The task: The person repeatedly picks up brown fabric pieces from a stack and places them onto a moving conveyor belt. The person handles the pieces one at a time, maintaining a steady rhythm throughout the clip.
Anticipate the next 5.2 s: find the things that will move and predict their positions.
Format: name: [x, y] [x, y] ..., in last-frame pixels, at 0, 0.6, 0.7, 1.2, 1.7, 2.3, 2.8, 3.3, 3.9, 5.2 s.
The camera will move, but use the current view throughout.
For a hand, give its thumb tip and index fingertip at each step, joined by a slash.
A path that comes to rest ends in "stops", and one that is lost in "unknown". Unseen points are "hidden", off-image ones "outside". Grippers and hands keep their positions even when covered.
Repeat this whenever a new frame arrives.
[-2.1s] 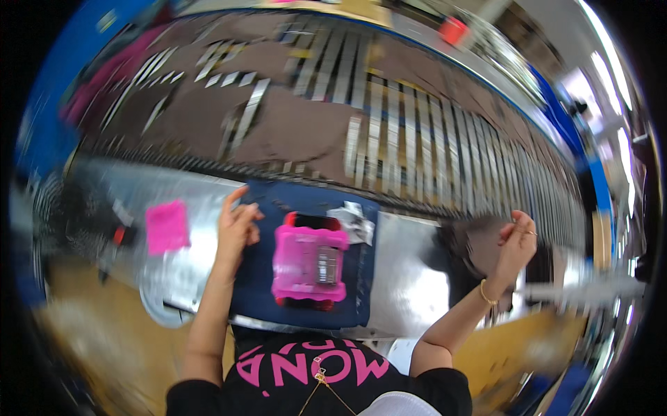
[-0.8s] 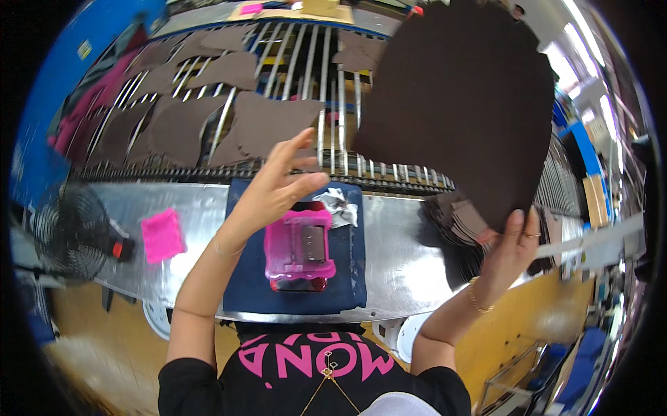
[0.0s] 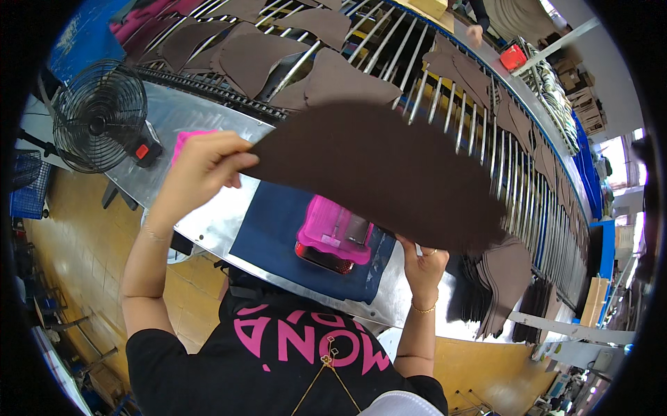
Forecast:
brown fabric piece: [380, 172] [518, 245] [520, 228] [383, 95] [351, 99] [348, 96] [344, 91] stops
brown fabric piece: hidden hidden hidden [505, 275] [505, 273] [452, 112] [380, 184] [493, 253] [434, 151] [423, 152]
left hand: [249, 160]/[249, 160] [473, 249]/[489, 194] [527, 206]/[521, 165] [349, 85]/[347, 76] [329, 86]/[314, 67] [312, 66]/[320, 62] [254, 159]/[256, 158] [389, 231]/[391, 224] [298, 119]/[302, 112] [323, 153]/[329, 141]
right hand: [397, 237]/[402, 234] [526, 314]/[521, 314] [534, 301]/[533, 297] [497, 314]/[502, 324] [509, 311]/[513, 313] [448, 226]/[460, 218] [400, 237]/[405, 233] [495, 293]/[493, 289] [466, 181]/[467, 179] [488, 316]/[491, 328]

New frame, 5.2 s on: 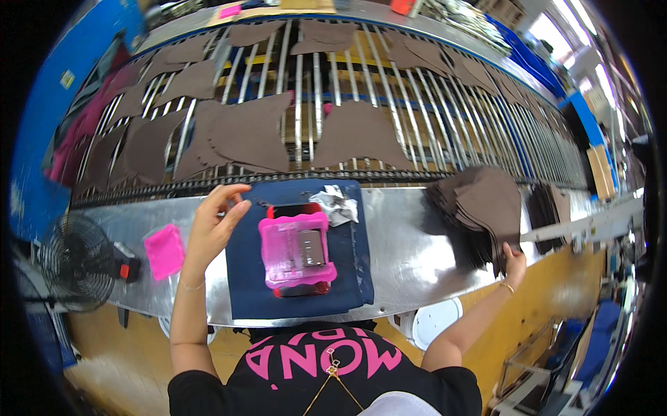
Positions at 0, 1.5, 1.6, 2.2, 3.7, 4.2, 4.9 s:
brown fabric piece: [492, 205] [357, 207] [367, 209] [466, 162] [308, 131] stops
brown fabric piece: hidden hidden hidden hidden [490, 203] [474, 124] [236, 171]
left hand: [248, 206]/[248, 192] [221, 241]/[219, 236] [235, 241]/[233, 235] [327, 159]/[326, 137] [218, 190]/[216, 169] [274, 180]/[270, 147] [155, 233]/[153, 223]
right hand: [502, 246]/[511, 254] [381, 243]/[379, 234] [387, 245]/[386, 236] [492, 192]/[497, 185] [502, 241]/[517, 242] [517, 201]/[530, 191] [322, 236]/[323, 228]

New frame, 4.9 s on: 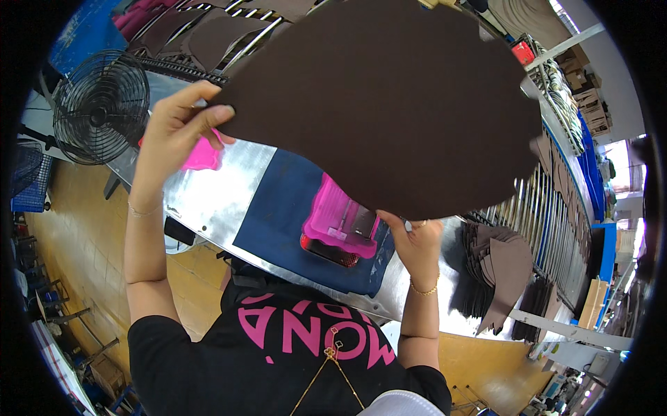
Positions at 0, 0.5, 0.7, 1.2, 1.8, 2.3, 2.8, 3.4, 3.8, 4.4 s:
brown fabric piece: [386, 104] [452, 257] [506, 265] [475, 121] [413, 103] [365, 63] stops
brown fabric piece: hidden hidden hidden [517, 265] [517, 265] [517, 265] [512, 281] [469, 127] [381, 102] [441, 240]
left hand: [224, 113]/[226, 103] [366, 203]/[368, 196] [421, 201]/[416, 193] [498, 67]/[507, 64] [379, 48]/[405, 13] [354, 80]/[378, 45] [384, 123]/[413, 89] [349, 103]/[346, 104] [215, 120]/[229, 91] [339, 188]/[347, 183]
right hand: [381, 212]/[386, 206] [455, 284]/[456, 280] [489, 296]/[493, 294] [473, 161]/[469, 167] [402, 112]/[397, 111] [504, 261]/[511, 265] [506, 297]/[513, 301] [455, 212]/[469, 191] [370, 208]/[373, 201] [437, 267]/[443, 260]

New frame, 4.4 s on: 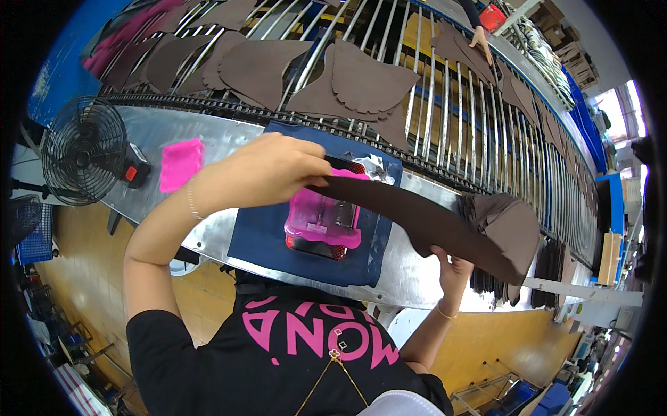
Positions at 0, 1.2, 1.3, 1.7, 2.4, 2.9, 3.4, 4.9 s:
brown fabric piece: [427, 218] [376, 92] [378, 93] [356, 87] stops
brown fabric piece: [515, 231] [512, 235] [513, 237] [514, 239] [463, 53] [335, 102] [436, 231] [299, 14]
left hand: [314, 183]/[321, 176] [345, 76]/[343, 72] [342, 77]/[336, 71] [339, 81]/[329, 62] [330, 78]/[335, 78] [198, 139]/[199, 140] [329, 194]/[332, 188] [256, 142]/[262, 132]
right hand: [436, 247]/[441, 239] [511, 277]/[519, 288] [511, 278]/[519, 288] [518, 285]/[526, 285] [482, 192]/[494, 203] [372, 198]/[374, 195] [453, 260]/[455, 257] [337, 27]/[338, 26]

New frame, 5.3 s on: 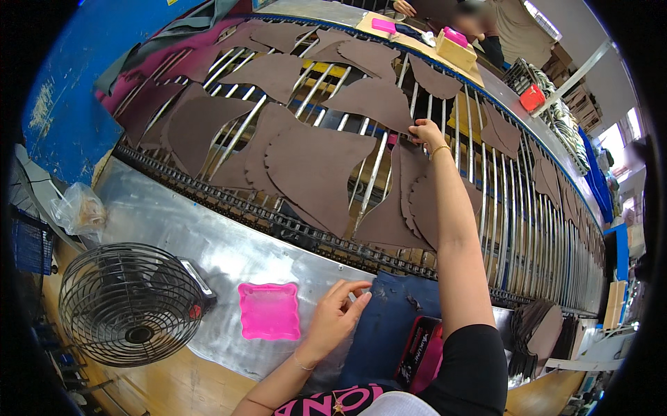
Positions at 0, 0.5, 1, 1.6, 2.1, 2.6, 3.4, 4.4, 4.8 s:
brown fabric piece: [370, 102] [389, 112] stops
brown fabric piece: [545, 331] [545, 331] [545, 331] [540, 332] [586, 297] [493, 275] [527, 355] [495, 255] [495, 255]
left hand: [369, 297]/[370, 287] [370, 297]/[372, 289] [352, 280]/[354, 271] [348, 281]/[347, 271] [487, 324]/[493, 286] [388, 364]/[388, 351] [465, 371]/[469, 365] [414, 327]/[417, 308] [436, 336]/[442, 323]
right hand: [410, 127]/[416, 123] [454, 145]/[456, 140] [540, 352]/[546, 352] [535, 360]/[539, 365] [578, 361]/[579, 352] [473, 362]/[483, 353] [520, 373]/[521, 372] [552, 336]/[554, 338] [538, 364]/[544, 366]

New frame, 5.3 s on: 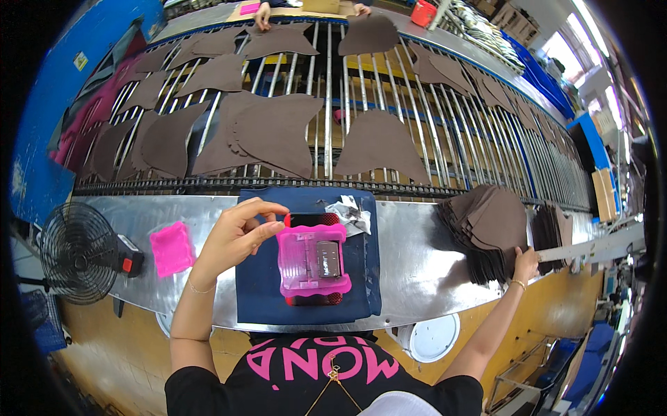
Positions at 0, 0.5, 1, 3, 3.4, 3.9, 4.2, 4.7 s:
brown fabric piece: [500, 220] [523, 199] [349, 122] [351, 135] [351, 135] [351, 135] hidden hidden
brown fabric piece: hidden hidden [498, 226] [498, 226] [500, 223] [512, 209] [399, 139] [269, 181]
left hand: [280, 226]/[284, 215] [305, 211]/[306, 195] [188, 176]/[194, 168] [204, 200]/[205, 189] [226, 186]/[228, 172] [261, 196]/[263, 182] [284, 179]/[275, 182] [161, 224]/[156, 220]
right hand: [519, 250]/[530, 250] [547, 240]/[558, 227] [379, 226]/[388, 210] [379, 155]/[384, 154] [510, 250]/[520, 256] [538, 233]/[539, 226] [480, 212]/[490, 198] [338, 249]/[337, 244]

